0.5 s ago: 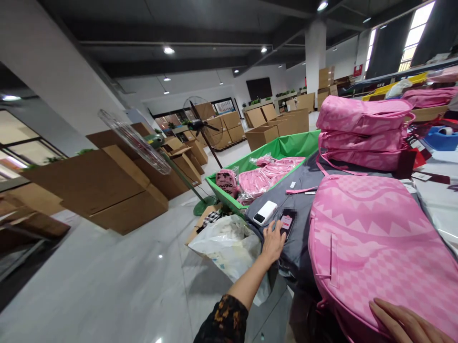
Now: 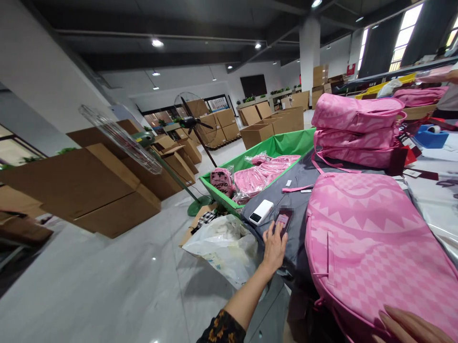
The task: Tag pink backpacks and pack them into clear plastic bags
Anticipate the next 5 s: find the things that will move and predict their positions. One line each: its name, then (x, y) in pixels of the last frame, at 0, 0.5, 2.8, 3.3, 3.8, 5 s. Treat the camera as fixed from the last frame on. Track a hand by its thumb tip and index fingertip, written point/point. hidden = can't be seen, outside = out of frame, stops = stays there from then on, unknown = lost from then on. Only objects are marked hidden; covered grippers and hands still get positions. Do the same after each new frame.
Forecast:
pink patterned backpack: (376, 250) (372, 256) hidden hidden (369, 238) (369, 238)
left hand: (284, 234)/(282, 223) outside unknown

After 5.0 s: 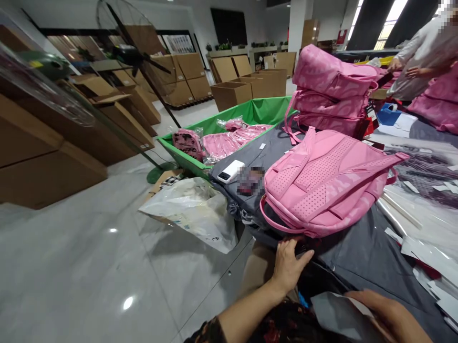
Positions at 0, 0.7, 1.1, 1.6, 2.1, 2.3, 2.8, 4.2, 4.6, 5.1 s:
white tissue paper sheet: hidden (322, 266) (314, 265) (316, 264) (307, 264) (303, 263) (305, 265) (315, 270) (321, 277) (323, 281)
left hand: (310, 251)/(305, 244) (325, 284)/(323, 276) (311, 263)/(303, 262) (301, 238)/(301, 242) unknown

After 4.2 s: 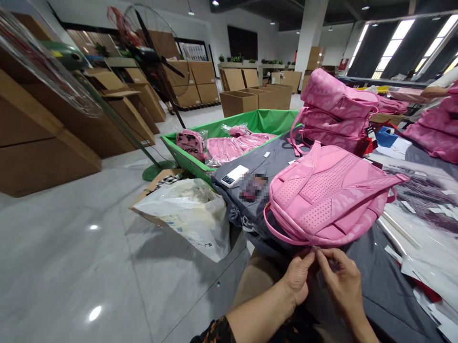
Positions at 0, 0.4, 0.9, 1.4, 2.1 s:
white tissue paper sheet: (319, 284) (324, 292) (322, 297) (318, 294) (331, 300)
left hand: (318, 252)/(323, 249) (325, 260)/(324, 250) (316, 256)/(308, 253) (313, 255)/(306, 252) (332, 262)/(325, 257)
right hand: (318, 253)/(318, 256) (331, 256)/(327, 257) unknown

